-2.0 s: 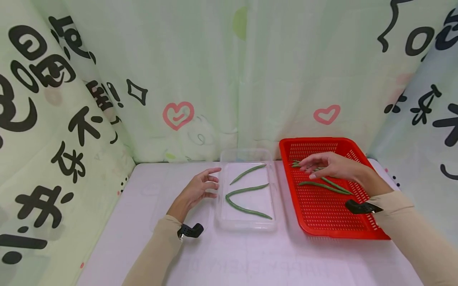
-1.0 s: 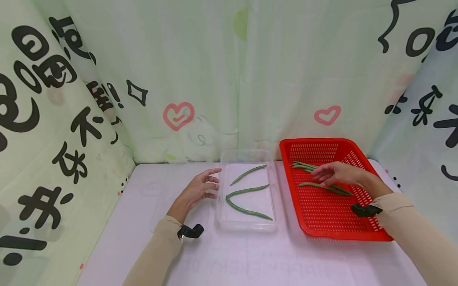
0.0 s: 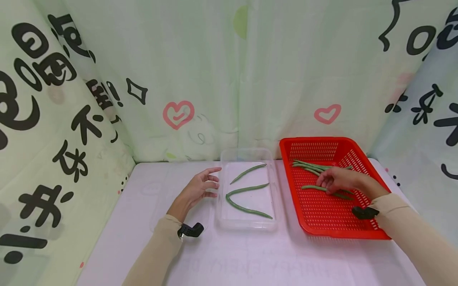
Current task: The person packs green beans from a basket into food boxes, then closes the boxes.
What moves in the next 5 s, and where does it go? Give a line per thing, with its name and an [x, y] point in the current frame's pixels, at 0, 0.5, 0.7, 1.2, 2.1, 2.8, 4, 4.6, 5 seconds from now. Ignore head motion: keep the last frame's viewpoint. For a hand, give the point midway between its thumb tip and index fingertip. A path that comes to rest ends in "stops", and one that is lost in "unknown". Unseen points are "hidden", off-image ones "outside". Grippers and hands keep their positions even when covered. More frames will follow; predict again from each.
green bean: [326, 190] [324, 182] [323, 178] [320, 171] [300, 164] [282, 162] [255, 169] [248, 191] [248, 191]
right hand: [324, 188] [323, 181] [324, 178] [322, 170] [302, 162] [285, 162] [260, 169] [263, 166] [278, 162]

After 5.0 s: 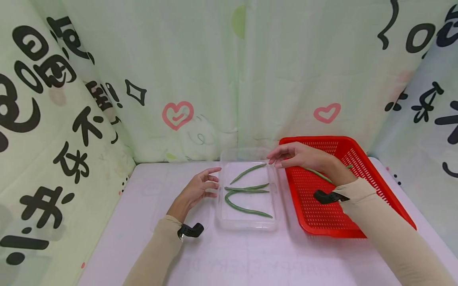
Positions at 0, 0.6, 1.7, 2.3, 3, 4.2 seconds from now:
right hand: [277, 162] [297, 164] [316, 170] [322, 173] [324, 180] [321, 175]

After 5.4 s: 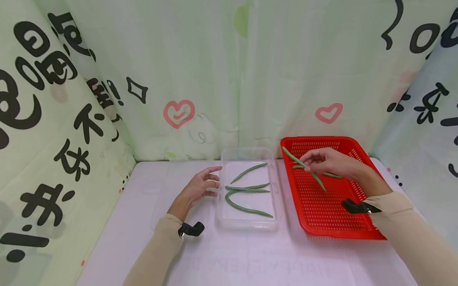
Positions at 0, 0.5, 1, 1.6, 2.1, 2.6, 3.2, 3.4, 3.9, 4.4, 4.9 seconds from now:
green bean: [306, 167] [290, 164] [274, 164] [260, 168] [253, 172] [250, 203] stops
right hand: [308, 166] [293, 163] [278, 164] [265, 168] [259, 173] [265, 170] [281, 169] [286, 167] [299, 165] [308, 163] [312, 163]

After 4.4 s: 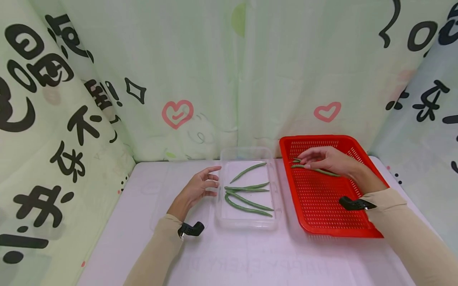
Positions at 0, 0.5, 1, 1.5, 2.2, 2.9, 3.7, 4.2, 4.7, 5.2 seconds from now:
green bean: [316, 170] [316, 170] [316, 170] [317, 170] [319, 180] [320, 181] [320, 177] [324, 169] [316, 160] [302, 157]
right hand: [307, 163] [312, 162] [315, 163] [317, 167] [318, 174] [321, 180] [324, 179] [327, 170] [322, 161] [308, 158]

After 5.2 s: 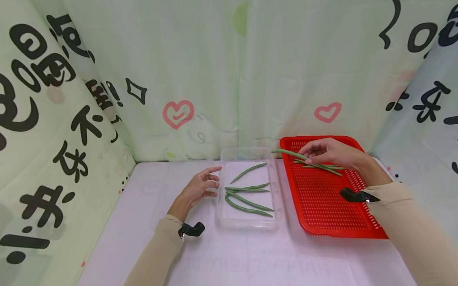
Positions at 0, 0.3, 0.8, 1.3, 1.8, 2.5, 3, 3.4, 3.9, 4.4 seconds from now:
green bean: [303, 157] [291, 158] [277, 161] [264, 166] [248, 177] [246, 196] stops
right hand: [308, 158] [299, 159] [285, 162] [273, 166] [265, 167] [281, 162] [294, 158] [305, 157] [311, 158] [314, 158]

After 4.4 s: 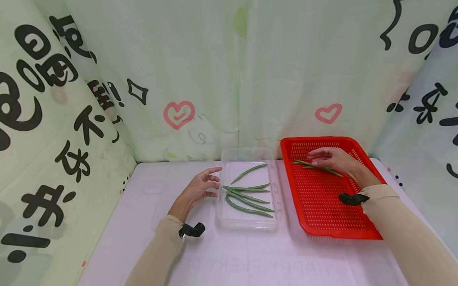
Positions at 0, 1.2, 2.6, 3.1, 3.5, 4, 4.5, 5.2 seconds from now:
green bean: [318, 167] [316, 178] [316, 168] [309, 166] [303, 167] [281, 169] [260, 175] [252, 209]
right hand: [315, 159] [319, 172] [319, 168] [314, 168] [306, 169] [289, 171] [269, 176] [264, 178]

